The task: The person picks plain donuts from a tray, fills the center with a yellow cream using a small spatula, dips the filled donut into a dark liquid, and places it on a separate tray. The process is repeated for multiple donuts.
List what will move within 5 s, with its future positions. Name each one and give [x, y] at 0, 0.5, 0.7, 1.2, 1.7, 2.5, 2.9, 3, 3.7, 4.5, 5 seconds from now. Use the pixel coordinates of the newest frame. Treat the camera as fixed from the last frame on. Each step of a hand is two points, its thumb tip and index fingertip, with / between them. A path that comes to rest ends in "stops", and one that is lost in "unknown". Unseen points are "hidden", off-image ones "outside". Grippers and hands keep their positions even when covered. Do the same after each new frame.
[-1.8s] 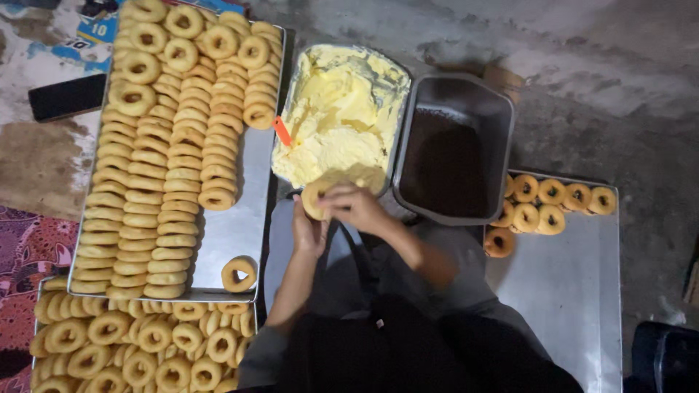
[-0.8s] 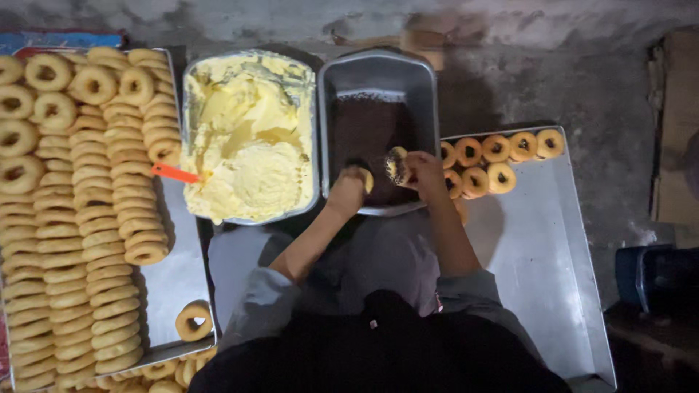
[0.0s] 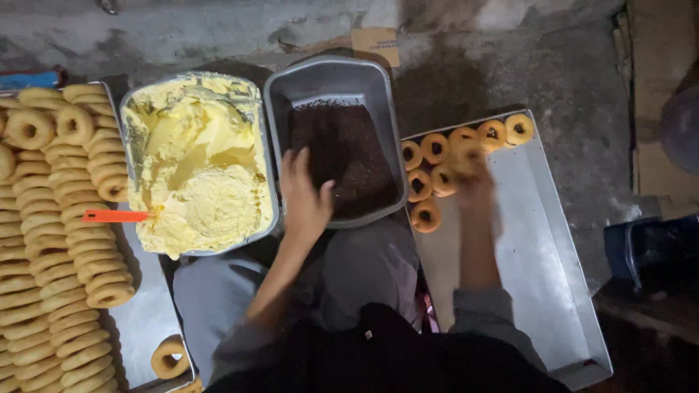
ring donut: [467, 159] [493, 165] [487, 165] stops
ring donut: hidden hidden hidden [155, 275] [214, 248] [197, 237] [203, 221] [211, 242] [351, 171] [362, 162] [526, 176]
ring donut: hidden hidden hidden hidden [218, 273] [192, 257] [198, 252] [191, 247] [314, 184] [355, 174] hidden
left hand: [327, 184]/[301, 152] [40, 332]/[35, 347] [87, 275]/[62, 298] [145, 281]/[124, 301] [185, 266]/[196, 259] [173, 265]/[186, 245] [183, 263]/[191, 244] [183, 261]/[192, 243] [316, 195]/[311, 192] [335, 174]/[340, 167] [236, 240]/[219, 228]
right hand: [475, 160]/[469, 150] [497, 152]/[508, 162] [501, 145]/[533, 153] [266, 224]/[263, 207] [209, 282]/[189, 263] [201, 255]/[188, 248] [206, 243]/[193, 235] [218, 266]/[200, 262] [355, 176]/[354, 168] [381, 166]/[376, 155] [535, 174]/[529, 173]

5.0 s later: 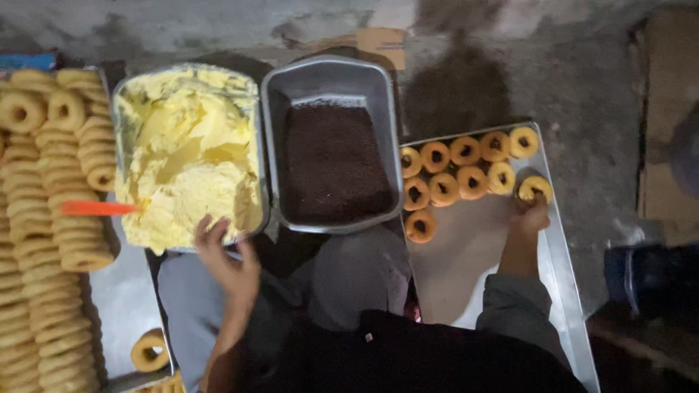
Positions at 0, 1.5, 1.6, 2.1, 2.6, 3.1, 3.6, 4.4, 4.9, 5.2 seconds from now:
ring donut: [534, 191] [518, 173] stops
ring donut: hidden [200, 264] [197, 220] [210, 199] [194, 243] [300, 192] [356, 183] [463, 213] [448, 217] [448, 217]
ring donut: hidden [178, 281] [179, 274] [187, 257] [183, 256] [239, 231] [320, 186] hidden hidden hidden
left hand: [242, 235]/[226, 222] [157, 281]/[165, 275] [148, 272]/[164, 269] [159, 261]/[176, 245] [170, 258]/[185, 242] [217, 231]/[235, 216] [312, 183]/[318, 187] [138, 266]/[140, 256] [81, 220]/[32, 225] [69, 254]/[50, 273]
right hand: [543, 190]/[537, 189] [187, 292]/[181, 275] [185, 249]/[174, 238] [191, 230]/[178, 224] [191, 261]/[177, 257] [292, 205]/[288, 200] [360, 191]/[357, 182] [465, 215]/[466, 214] [450, 206]/[483, 217] [388, 206]/[393, 203]

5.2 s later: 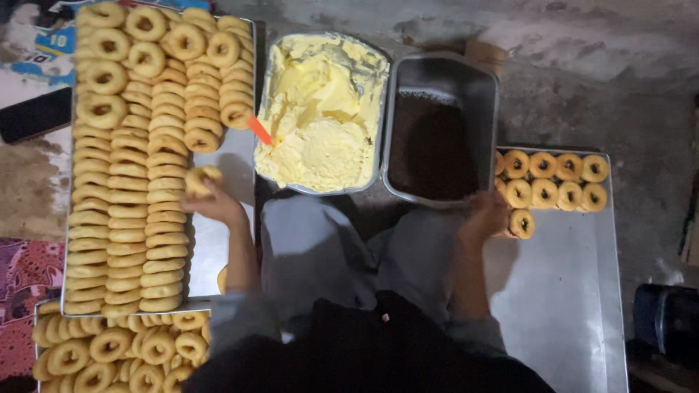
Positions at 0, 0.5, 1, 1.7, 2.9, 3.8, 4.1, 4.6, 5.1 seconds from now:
ring donut: [203, 180] [333, 205] [336, 156] [322, 172] [457, 164] [562, 213] [542, 218] stops
ring donut: hidden [312, 229] [291, 211] [305, 198] [429, 170] hidden hidden hidden hidden
ring donut: hidden hidden hidden hidden hidden hidden hidden [196, 141] [322, 222]
left hand: [204, 173]/[183, 187] [293, 213]/[310, 213] [268, 204]/[282, 199] [286, 199]/[300, 188] [425, 167]/[424, 164] [360, 180]/[349, 163] [217, 209]/[198, 203] [215, 137]/[189, 133] [319, 233]/[309, 215]
right hand: [491, 190]/[494, 189] [329, 224]/[335, 198] [329, 166]/[327, 154] [324, 191]/[317, 179] [469, 165]/[466, 159] [567, 214]/[563, 207] [552, 210]/[550, 210] [548, 196]/[566, 201] [332, 212]/[328, 201]

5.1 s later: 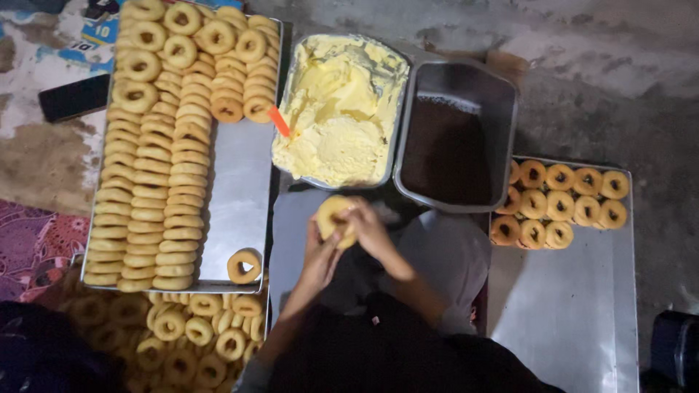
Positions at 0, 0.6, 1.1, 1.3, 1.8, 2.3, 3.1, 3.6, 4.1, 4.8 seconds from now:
ring donut: [336, 218] [328, 209] [327, 172] [348, 159] [324, 189] [445, 182] [446, 159] [609, 244] [576, 241] [576, 241]
ring donut: hidden [313, 212] [314, 199] [318, 199] [316, 196] [411, 186] [447, 168] hidden hidden hidden
left hand: [333, 228]/[325, 211] [301, 202]/[302, 202] [294, 197]/[311, 188] [300, 197]/[313, 185] [304, 194]/[318, 184] [400, 186]/[406, 182] [439, 160]/[449, 158] [338, 195]/[334, 182] [224, 117]/[184, 103] [287, 200]/[266, 196]
right hand: [347, 210]/[344, 199] [336, 217]/[335, 199] [333, 186]/[326, 175] [340, 174]/[332, 164] [343, 190]/[335, 180] [447, 180]/[447, 174] [476, 162]/[488, 150] [626, 237]/[624, 230] [617, 237]/[635, 246] [428, 226]/[428, 214]

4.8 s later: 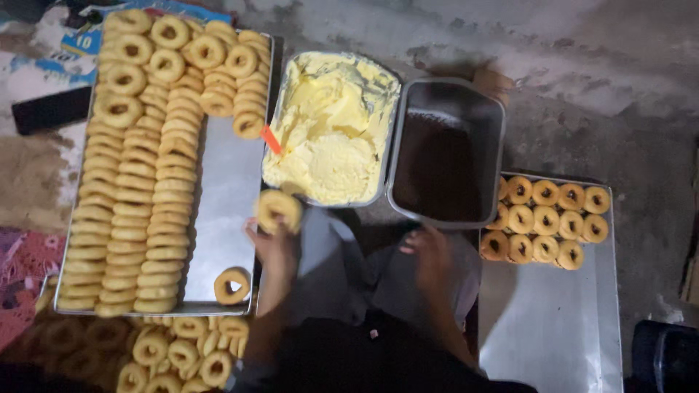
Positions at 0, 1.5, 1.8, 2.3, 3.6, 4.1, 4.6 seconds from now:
ring donut: [278, 211] [310, 196] [332, 176] [354, 205] [558, 223] [593, 254] [583, 256]
ring donut: hidden [299, 218] [302, 217] [343, 215] hidden hidden hidden
left hand: [282, 222]/[261, 219] [280, 218]/[296, 207] [284, 220]/[296, 207] [332, 211]/[343, 199] [403, 185]/[405, 174] [205, 200]/[187, 194] [219, 142]/[203, 152]
right hand: [423, 245]/[423, 233] [315, 211]/[310, 203] [320, 187]/[319, 179] [359, 222]/[356, 213] [576, 231]/[567, 218] [607, 244]/[597, 250] [567, 226]/[577, 232]

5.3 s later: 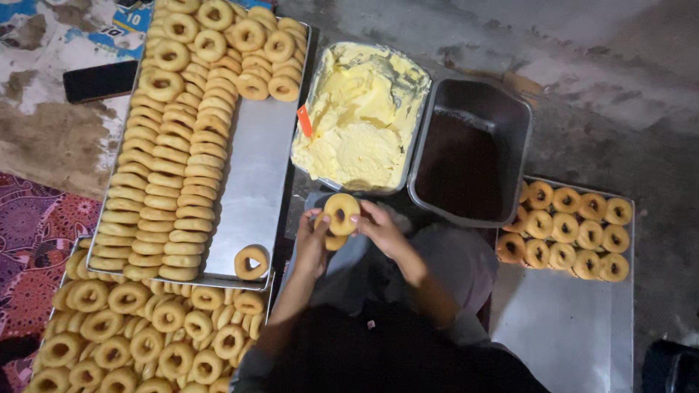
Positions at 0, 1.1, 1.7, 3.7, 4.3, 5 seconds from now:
ring donut: [341, 213] [363, 166] [349, 162] [540, 252] [507, 273] [507, 273]
ring donut: [331, 236] [321, 201] [325, 196] hidden hidden hidden
left hand: [326, 217]/[322, 211] [301, 198]/[317, 191] [309, 198]/[322, 188] [403, 190]/[403, 174] [277, 88]/[277, 59] [316, 219]/[309, 218]
right hand: [356, 214]/[351, 205] [351, 189]/[350, 177] [344, 184]/[342, 174] [537, 258]/[532, 248] [526, 266]/[547, 286] [331, 244]/[332, 228]

